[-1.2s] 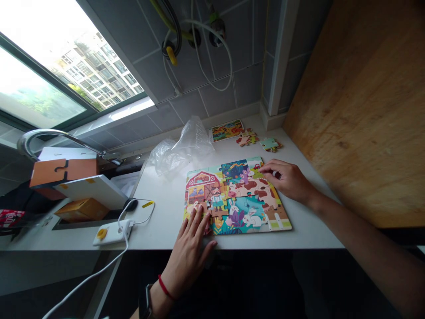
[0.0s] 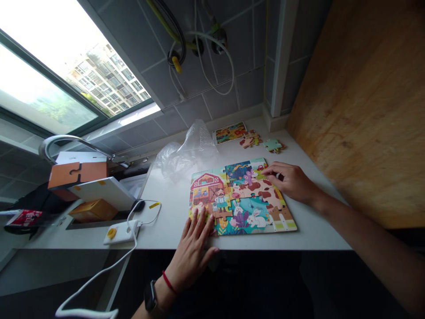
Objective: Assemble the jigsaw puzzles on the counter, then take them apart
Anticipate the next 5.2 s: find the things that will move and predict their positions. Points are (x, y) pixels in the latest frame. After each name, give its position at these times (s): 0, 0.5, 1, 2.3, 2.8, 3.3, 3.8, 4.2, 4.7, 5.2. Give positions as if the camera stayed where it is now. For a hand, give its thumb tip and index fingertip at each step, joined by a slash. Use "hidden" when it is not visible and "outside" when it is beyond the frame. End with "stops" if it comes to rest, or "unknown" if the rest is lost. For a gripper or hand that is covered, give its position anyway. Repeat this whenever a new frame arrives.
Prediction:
peach cow-pattern puzzle piece: (246, 141) (246, 141) (246, 141) (237, 143) (241, 141) (242, 143) (244, 144) (244, 145) (245, 152) (278, 200)
left hand: (215, 245)/(214, 216) (200, 234)/(193, 211) (201, 226)/(199, 211) (222, 173)/(224, 171) (221, 173)/(223, 172) (231, 184)/(239, 173) (232, 184)/(240, 170) (237, 185)/(250, 174) (240, 183)/(252, 174) (235, 183)/(251, 174)
right hand: (266, 173)/(261, 176) (265, 177)/(257, 171) (263, 179)/(256, 174) (248, 150)/(250, 145) (249, 145)/(251, 141) unknown

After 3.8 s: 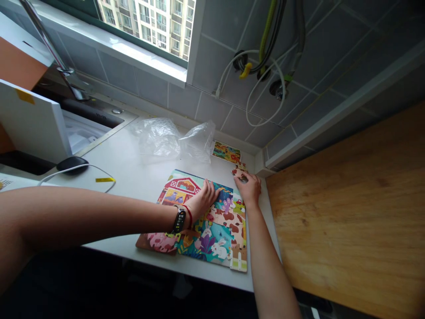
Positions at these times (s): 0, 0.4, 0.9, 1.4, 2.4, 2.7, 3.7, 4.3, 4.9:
peach cow-pattern puzzle piece: (238, 174) (239, 175) (250, 190) (256, 241) (258, 236) (248, 223) (223, 184) (224, 208) (224, 215)
left hand: (210, 202)/(222, 193) (213, 205)/(228, 201) (216, 204)/(230, 201) (214, 202)/(230, 203) (200, 194)/(211, 190) (208, 183)/(214, 183) (212, 190)/(214, 190) (215, 219)/(218, 209) (215, 223)/(224, 216)
right hand: (237, 176)/(241, 172) (237, 176)/(241, 172) (248, 198)/(251, 191) (253, 247)/(255, 238) (256, 244)/(256, 238) (246, 231)/(248, 227) (223, 194)/(223, 186) (224, 208)/(221, 197) (245, 181)/(242, 183)

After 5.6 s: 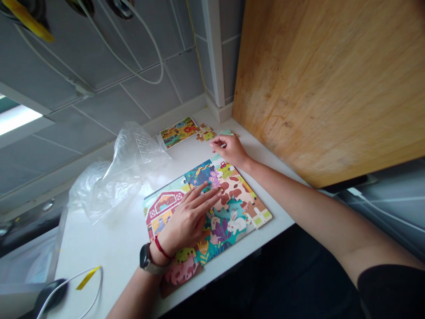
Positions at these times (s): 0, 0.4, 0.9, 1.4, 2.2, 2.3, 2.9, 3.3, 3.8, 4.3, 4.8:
peach cow-pattern puzzle piece: (217, 202) (218, 205) (217, 206) (228, 208) (232, 206) stops
left hand: (204, 209)/(224, 195) (215, 218)/(218, 203) (208, 215)/(217, 192) (229, 223)/(229, 211) (237, 238)/(241, 213) (236, 236)/(241, 213) (210, 211)/(215, 195) (156, 216)/(157, 199) (96, 228)/(127, 202) (109, 214)/(131, 196) (124, 209)/(136, 195)
right hand: (211, 144)/(210, 147) (210, 145)/(209, 148) (210, 146)/(209, 148) (210, 146)/(209, 149) (209, 148)/(209, 150) (209, 148)/(208, 151) (209, 147)/(208, 150) (218, 132)/(218, 135) (224, 123)/(216, 136) (218, 128)/(214, 140) (213, 131)/(210, 143)

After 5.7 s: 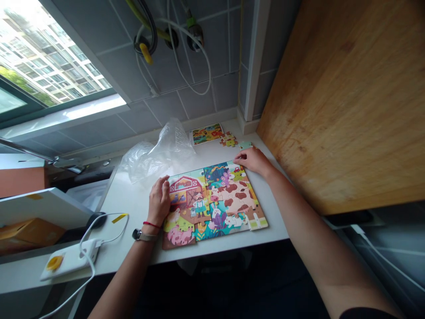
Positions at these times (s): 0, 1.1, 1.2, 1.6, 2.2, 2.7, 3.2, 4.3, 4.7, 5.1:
pale blue sky puzzle piece: (246, 144) (244, 146) (242, 145) (201, 172) (195, 176) (218, 168) (212, 168) (204, 169) stops
pale blue cloud puzzle piece: hidden hidden hidden (232, 149) (232, 149) (232, 149) (232, 149) (242, 148) (222, 154) (204, 173)
left hand: (166, 182)/(169, 177) (187, 169)/(192, 169) (188, 171)/(193, 171) (201, 178)/(204, 169) (205, 185)/(203, 165) (199, 177)/(201, 167) (199, 177)/(202, 172) (195, 176)/(200, 173) (195, 175)/(198, 167) (189, 180)/(199, 168)
right hand: (234, 161)/(235, 161) (243, 149)/(244, 142) (242, 148)/(243, 141) (210, 179)/(203, 166) (211, 184)/(197, 168) (219, 175)/(221, 160) (217, 172)/(218, 164) (241, 150)/(247, 143) (226, 159)/(226, 150) (213, 179)/(207, 170)

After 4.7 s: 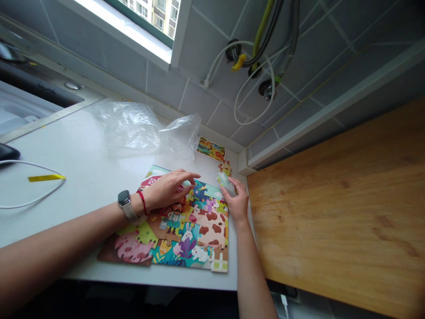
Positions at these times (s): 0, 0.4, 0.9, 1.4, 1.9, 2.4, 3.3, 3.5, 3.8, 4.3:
pale blue cloud puzzle piece: (225, 182) (201, 189) (201, 187) stops
brown and lime puzzle piece: hidden (237, 186) (237, 186) (237, 186) (237, 186) (237, 186) (237, 186) (237, 185) (238, 185) (215, 183)
left hand: (192, 186)/(199, 179) (178, 183)/(196, 179) (184, 186)/(195, 186) (183, 183)/(193, 183) (181, 187)/(193, 188) (182, 186)/(193, 188) (186, 187)/(193, 187) (186, 187)/(193, 187) (187, 187)/(194, 187) (195, 182)/(199, 179)
right hand: (223, 187)/(227, 179) (202, 198)/(202, 186) (205, 194)/(203, 188) (206, 193)/(201, 190) (221, 193)/(210, 190) (217, 195)/(206, 190) (233, 187)/(235, 180) (235, 188)/(241, 183) (236, 188)/(239, 184) (220, 191)/(223, 180)

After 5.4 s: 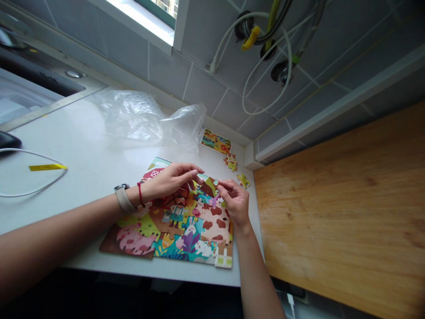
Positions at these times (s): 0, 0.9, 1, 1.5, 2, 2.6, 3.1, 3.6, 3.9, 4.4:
brown and lime puzzle piece: (207, 185) (191, 230) (191, 233) (167, 246) stops
left hand: (200, 174)/(204, 176) (197, 167)/(198, 173) (197, 167)/(198, 173) (196, 168)/(199, 173) (196, 169)/(199, 173) (197, 169)/(199, 174) (197, 170)/(200, 175) (198, 170)/(199, 177) (193, 159)/(200, 169) (192, 189)/(196, 178)
right hand: (219, 186)/(216, 183) (198, 225)/(201, 222) (195, 225)/(199, 223) (172, 243)/(179, 236) (172, 241)/(182, 238) (171, 240)/(180, 241) (172, 238)/(176, 240) (170, 240)/(171, 242) (198, 200)/(196, 190) (210, 193)/(209, 180)

